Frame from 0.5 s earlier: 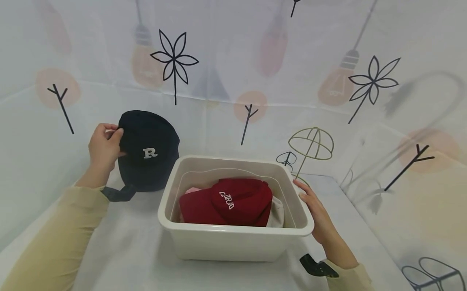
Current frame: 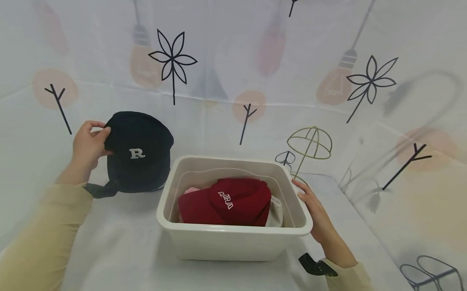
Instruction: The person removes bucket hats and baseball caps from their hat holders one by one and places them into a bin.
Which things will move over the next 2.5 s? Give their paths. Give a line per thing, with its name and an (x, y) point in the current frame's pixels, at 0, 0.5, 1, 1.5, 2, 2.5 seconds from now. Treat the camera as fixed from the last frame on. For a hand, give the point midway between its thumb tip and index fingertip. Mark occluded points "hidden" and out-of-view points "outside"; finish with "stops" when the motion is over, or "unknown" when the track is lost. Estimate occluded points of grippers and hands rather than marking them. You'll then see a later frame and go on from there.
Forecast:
dark navy baseball cap with white R: (139, 151) (131, 146) (143, 143) (150, 136) (162, 114) (173, 117)
left hand: (115, 125) (118, 109) (137, 105) (144, 97) (142, 78) (152, 74)

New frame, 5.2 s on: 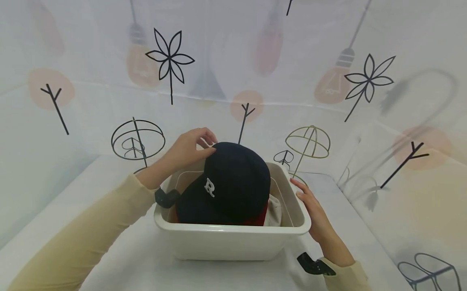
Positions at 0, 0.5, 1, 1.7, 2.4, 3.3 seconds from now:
dark navy baseball cap with white R: (228, 186) (236, 190) (240, 196) (246, 207) (238, 201) (235, 199)
left hand: (222, 148) (241, 174) (253, 189) (256, 209) (247, 188) (215, 171)

